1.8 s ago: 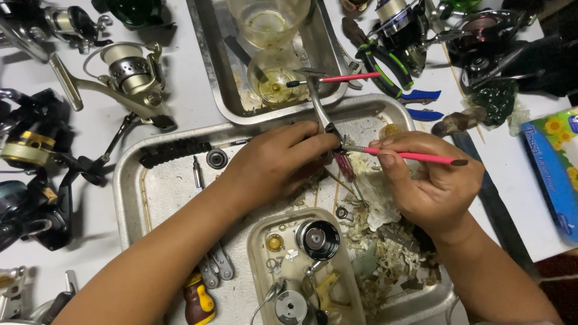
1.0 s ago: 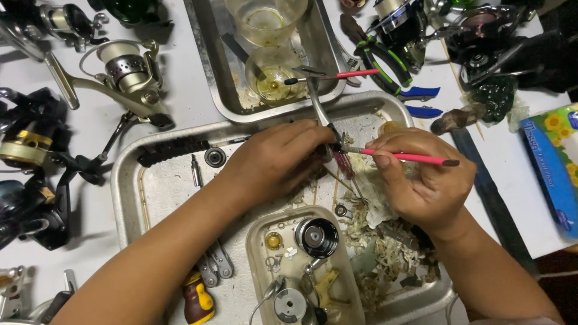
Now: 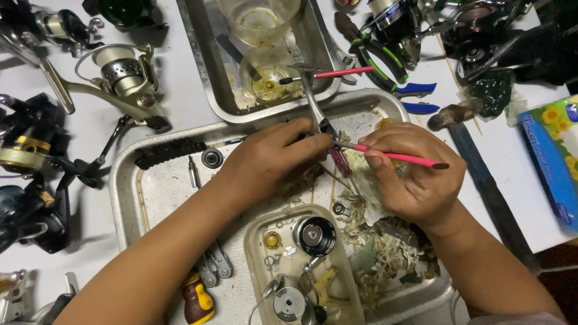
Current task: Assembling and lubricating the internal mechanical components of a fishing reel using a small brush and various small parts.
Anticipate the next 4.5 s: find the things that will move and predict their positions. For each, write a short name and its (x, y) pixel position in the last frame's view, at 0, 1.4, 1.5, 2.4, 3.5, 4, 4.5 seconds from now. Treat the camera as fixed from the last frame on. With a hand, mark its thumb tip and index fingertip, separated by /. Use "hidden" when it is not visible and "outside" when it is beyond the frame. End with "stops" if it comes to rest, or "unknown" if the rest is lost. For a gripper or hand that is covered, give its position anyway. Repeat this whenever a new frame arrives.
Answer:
pink-handled small brush: (388, 154) (387, 154) (388, 153) (420, 107) (417, 104) (451, 113) (395, 135)
right hand: (372, 152)/(373, 146) (373, 153)/(371, 147) (371, 150)/(372, 143) (412, 108)/(409, 106) (409, 104)/(404, 99) (443, 107)/(440, 110) (379, 137)/(380, 131)

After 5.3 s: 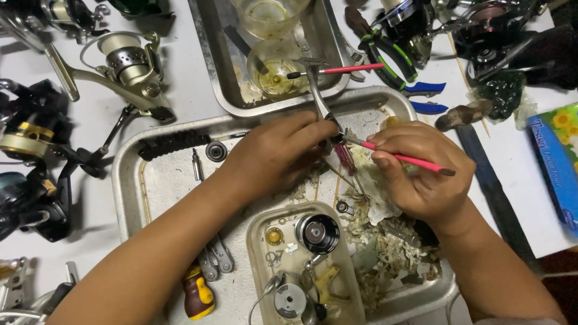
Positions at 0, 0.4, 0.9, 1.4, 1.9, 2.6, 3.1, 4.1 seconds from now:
pink-handled small brush: (396, 154) (409, 156) (392, 154) (397, 151) (397, 155) (389, 158) (385, 156) (392, 155)
left hand: (324, 157)/(334, 131) (321, 152)/(332, 131) (322, 155)/(329, 131) (322, 156)/(332, 132) (323, 159)/(335, 133) (322, 158)/(333, 136) (318, 157)/(335, 134) (316, 166)/(331, 138)
right hand: (378, 154)/(383, 146) (400, 157)/(401, 144) (389, 164)/(394, 158) (392, 156)/(405, 153) (388, 159)/(400, 154) (380, 163)/(395, 159) (376, 164)/(389, 153) (378, 162)/(392, 153)

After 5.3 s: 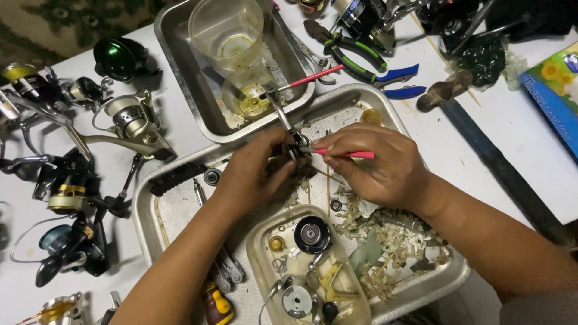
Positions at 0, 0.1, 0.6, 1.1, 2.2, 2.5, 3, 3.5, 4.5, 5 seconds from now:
pink-handled small brush: (336, 152) (337, 155) (406, 129) (446, 77) (398, 81) (398, 80) (382, 78) (394, 70) (373, 147) (368, 145)
open silver fishing reel body: (296, 144) (295, 144) (293, 145) (280, 134) (282, 137) (282, 136) (282, 136) (276, 133) (266, 128) (267, 129)
left hand: (293, 166)/(290, 141) (294, 166)/(289, 139) (296, 168)/(280, 137) (294, 155)/(271, 117) (294, 156)/(280, 134) (293, 157)/(280, 133) (293, 159)/(278, 133) (286, 155)/(270, 117) (278, 152)/(262, 107) (280, 153)/(264, 109)
right hand: (325, 164)/(332, 152) (326, 167)/(330, 154) (378, 142)/(394, 133) (435, 81)/(449, 70) (408, 83)/(417, 72) (408, 80)/(420, 71) (380, 92)/(387, 92) (396, 84)/(398, 76) (390, 162)/(381, 151) (386, 161)/(378, 153)

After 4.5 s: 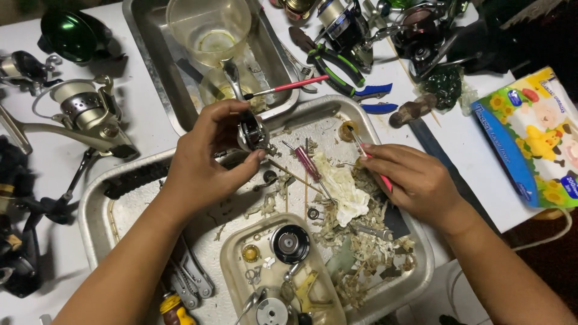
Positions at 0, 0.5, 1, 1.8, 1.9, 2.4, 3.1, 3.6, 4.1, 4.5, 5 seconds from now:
pink-handled small brush: (370, 161) (365, 158) (378, 163) (378, 164) (371, 167) (356, 186) stops
open silver fishing reel body: (252, 132) (253, 133) (253, 135) (255, 134) (254, 135) (249, 131) (252, 136) (244, 129) (241, 127) (240, 130) (246, 135)
left hand: (262, 158)/(249, 110) (265, 159)/(251, 112) (265, 158)/(251, 113) (266, 158)/(250, 111) (266, 160)/(252, 113) (260, 158)/(247, 106) (259, 162)/(259, 113) (259, 154)/(247, 107) (251, 155)/(241, 104) stops
right hand: (369, 174)/(362, 164) (365, 173)/(358, 165) (382, 176)/(373, 170) (376, 176)/(370, 169) (380, 175)/(363, 169) (383, 175)/(372, 169) (322, 139)/(316, 129) (330, 135)/(328, 129) (335, 131)/(332, 127) (335, 129)/(331, 123) (333, 124)/(332, 123)

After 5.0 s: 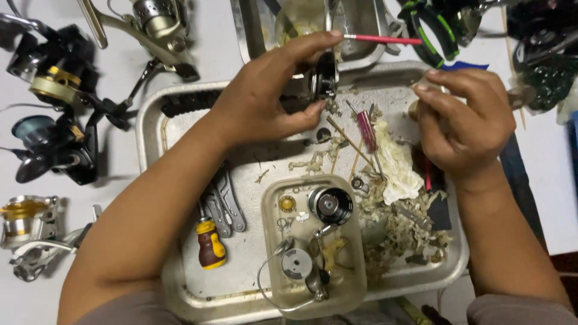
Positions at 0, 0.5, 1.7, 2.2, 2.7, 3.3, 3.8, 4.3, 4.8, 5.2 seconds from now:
open silver fishing reel body: (323, 79) (321, 80) (308, 52) (292, 35) (301, 45) (311, 49) (312, 50) (313, 54) (316, 57) (321, 69)
small round metal bearing: (358, 183) (358, 183) (358, 183) (358, 183) (358, 183) (358, 183) (358, 183) (358, 183) (360, 183) (387, 121)
small grimy grey metal part: hidden hidden hidden hidden (314, 135) (369, 99) (322, 136) stops
left hand: (321, 110)/(333, 40) (323, 106)/(333, 37) (311, 88)/(311, 14) (304, 69)/outside (308, 81)/(305, 6) (315, 89)/(317, 20) (313, 88)/(317, 19) (314, 85)/(317, 22) (316, 91)/(322, 27) (322, 105)/(335, 52)
right hand: (420, 91)/(420, 90) (420, 97)/(408, 96) (359, 135)/(352, 123) (307, 143)/(314, 145) (327, 127)/(320, 119) (387, 94)/(381, 91) (356, 113)/(341, 110) (369, 184)/(366, 177) (373, 182)/(367, 175) (392, 124)/(388, 118)

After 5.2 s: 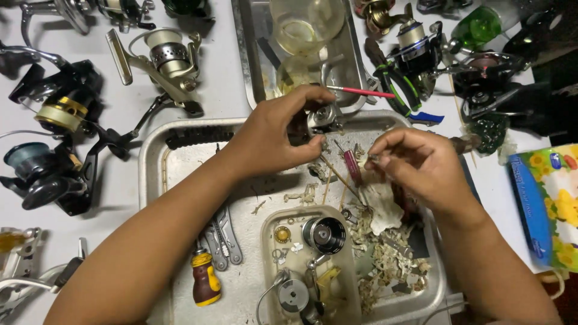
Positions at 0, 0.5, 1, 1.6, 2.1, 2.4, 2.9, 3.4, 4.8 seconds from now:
open silver fishing reel body: (322, 115) (319, 117) (324, 120) (325, 100) (332, 105) (331, 103) (333, 103) (333, 114) (327, 123)
small round metal bearing: (374, 159) (371, 119) (339, 135) (358, 124) (338, 134) (336, 132) (339, 129) (354, 119) (341, 131)
left hand: (321, 144)/(333, 103) (322, 144)/(341, 101) (326, 147)/(341, 104) (329, 127)/(332, 77) (333, 128)/(338, 83) (332, 128)/(337, 81) (333, 126)/(336, 82) (337, 139)/(340, 90) (332, 148)/(338, 102)
right hand: (378, 161)/(374, 156) (375, 124)/(375, 115) (343, 135)/(345, 129) (356, 132)/(358, 113) (339, 145)/(346, 131) (338, 141)/(344, 129) (342, 139)/(350, 127) (361, 124)/(360, 115) (346, 126)/(347, 130)

